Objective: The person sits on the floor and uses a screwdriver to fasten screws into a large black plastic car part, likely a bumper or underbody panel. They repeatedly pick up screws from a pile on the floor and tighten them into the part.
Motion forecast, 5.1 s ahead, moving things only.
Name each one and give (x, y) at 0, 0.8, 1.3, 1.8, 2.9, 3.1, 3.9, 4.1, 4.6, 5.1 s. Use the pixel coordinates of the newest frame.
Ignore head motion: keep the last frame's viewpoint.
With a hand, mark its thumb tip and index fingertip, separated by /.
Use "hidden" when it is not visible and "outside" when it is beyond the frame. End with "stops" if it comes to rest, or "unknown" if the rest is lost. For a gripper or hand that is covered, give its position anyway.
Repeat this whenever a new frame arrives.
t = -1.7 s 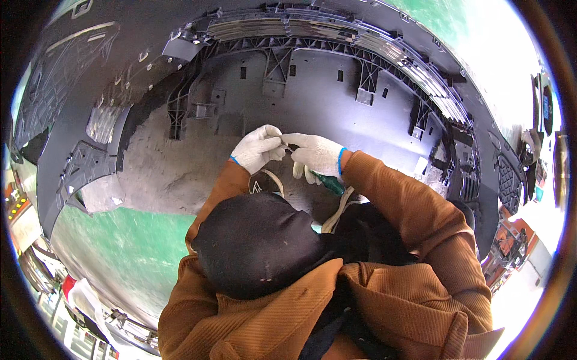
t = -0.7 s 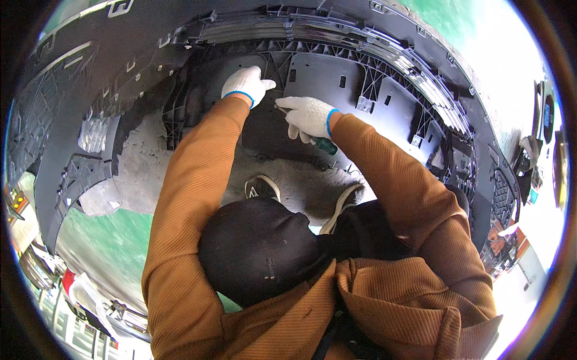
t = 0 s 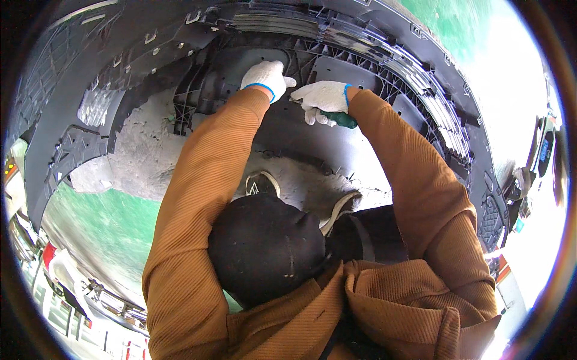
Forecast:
green-handled screwdriver: (325, 112) (321, 116) (314, 113) (309, 103) (311, 107) (305, 106) stops
left hand: (293, 80)/(274, 76) (295, 81)/(278, 77) (296, 82)/(281, 77) (294, 83)/(282, 76) stops
right hand: (304, 103)/(291, 102) (301, 108)/(291, 108) (295, 104)/(295, 112) (309, 109)/(302, 103) (313, 112)/(310, 110) (305, 119)/(306, 123) (294, 122)/(290, 119) (311, 122)/(312, 120) (311, 124)/(308, 119) (306, 121)/(309, 120)

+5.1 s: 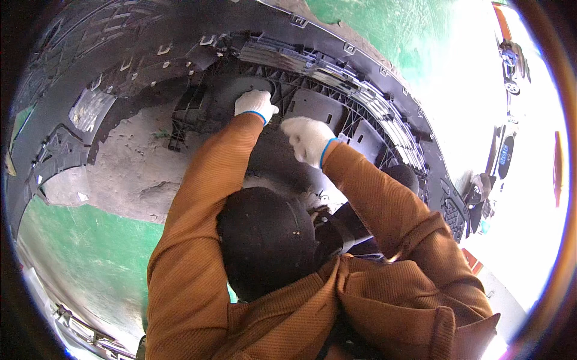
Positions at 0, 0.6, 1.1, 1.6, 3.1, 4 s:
green-handled screwdriver: (283, 129) (279, 129) (281, 133) hidden (286, 130) (243, 283)
left hand: (276, 109)/(265, 102) (274, 111)/(263, 104) (275, 110)/(264, 104) (279, 110)/(266, 104) (226, 156)/(233, 149) (151, 296)/(149, 286)
right hand: (288, 143)/(290, 142) (290, 144)/(292, 144) (291, 147)/(291, 146) (282, 143)/(282, 144) (285, 134)/(287, 124) (273, 273)/(251, 265)

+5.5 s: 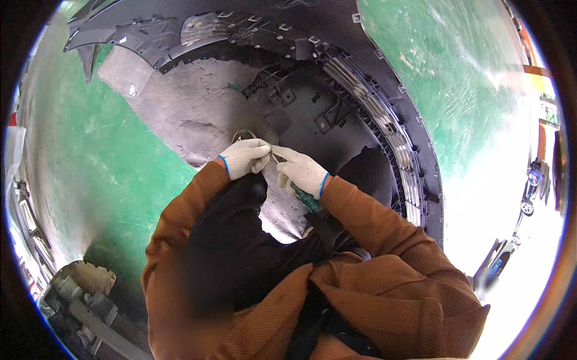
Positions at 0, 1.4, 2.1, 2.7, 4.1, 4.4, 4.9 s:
green-handled screwdriver: (294, 184) (293, 124) (286, 117) hidden (284, 106) stops
small metal screw: (270, 150) (279, 106) (275, 100) hidden hidden hidden hidden
left hand: (267, 143)/(267, 151) (254, 98)/(243, 100) (255, 100)/(246, 98) (259, 112)/(249, 106) (260, 102)/(251, 100) stops
right hand: (283, 166)/(272, 148) (283, 110)/(279, 106) (280, 105)/(279, 109) (291, 115)/(291, 117) (283, 113)/(281, 110) (288, 136)/(290, 132) (274, 119)/(272, 120)

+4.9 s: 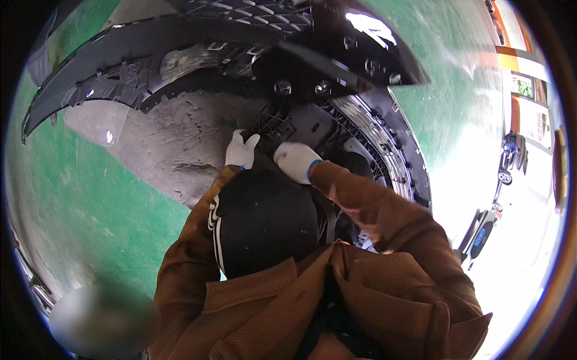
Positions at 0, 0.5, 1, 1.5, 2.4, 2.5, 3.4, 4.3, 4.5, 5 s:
green-handled screwdriver: (285, 142) (285, 141) (291, 138) (282, 138) (312, 178) (323, 183) (409, 228) (404, 238) (385, 249) (401, 249)
small metal screw with washer: hidden hidden hidden hidden hidden hidden (400, 170) (403, 214) (405, 219) (410, 228)
left hand: (256, 136)/(242, 130) (253, 137)/(242, 132) (254, 137)/(242, 132) (254, 138)/(242, 132) (217, 134)/(219, 135) (225, 143)/(231, 133) (409, 158)/(406, 164) (403, 188)/(395, 192) (399, 198)/(389, 203) (370, 172)/(362, 170)
right hand: (279, 160)/(277, 159) (284, 157)/(278, 155) (287, 158)/(283, 157) (289, 154)/(281, 149) (310, 189)/(304, 181) (320, 201)/(311, 192) (400, 251)/(403, 246) (401, 240)/(416, 222) (401, 232)/(403, 206) (402, 247)/(408, 229)

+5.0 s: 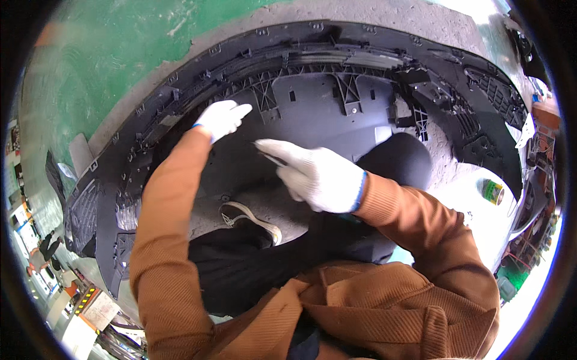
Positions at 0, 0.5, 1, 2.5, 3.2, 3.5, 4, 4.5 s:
green-handled screwdriver: (298, 174) (318, 237) (315, 177) (292, 162) (296, 157) (301, 150) (302, 128) (296, 119)
small metal screw with washer: (255, 144) (312, 211) (304, 151) (300, 128) (299, 131) (286, 119) hidden hidden
left hand: (248, 108)/(240, 118) (274, 118)/(259, 111) (276, 117)/(261, 111) (274, 99)/(252, 99) (272, 114)/(258, 112) (276, 112)/(258, 109) (279, 110)/(267, 110) (280, 108)/(268, 110)
right hand: (290, 172)/(265, 142) (319, 239)/(316, 214) (312, 168)/(309, 153) (295, 145)/(302, 129) (295, 148)/(300, 133) (291, 131)/(286, 120) (291, 127)/(291, 128) (287, 124)/(294, 124)

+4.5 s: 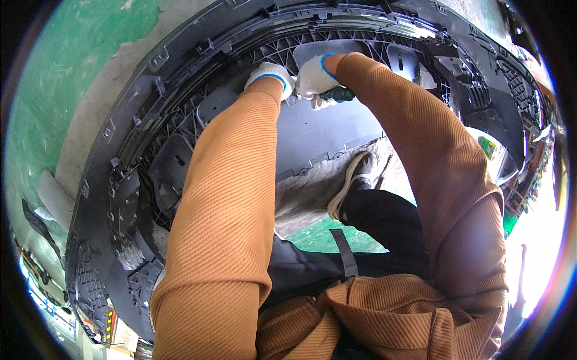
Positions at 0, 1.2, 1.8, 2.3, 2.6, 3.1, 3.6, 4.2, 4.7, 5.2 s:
green-handled screwdriver: (324, 94) (312, 95) (314, 96) (310, 91) (310, 95) (354, 110) (339, 124) (318, 106) stops
left hand: (289, 78)/(271, 81) (293, 77)/(271, 80) (294, 76)/(272, 79) (293, 81)/(271, 75) (291, 76)/(272, 77) (292, 89)/(280, 77) (282, 93)/(277, 90) (278, 96)/(282, 88) (287, 99)/(288, 94) (293, 99)/(293, 96)
right hand: (313, 101)/(321, 100) (337, 95)/(332, 90) (329, 100)/(327, 94) (322, 91)/(318, 87) (323, 95)/(319, 92) (361, 117)/(349, 105) (340, 131)/(335, 119) (328, 121)/(322, 115) stops

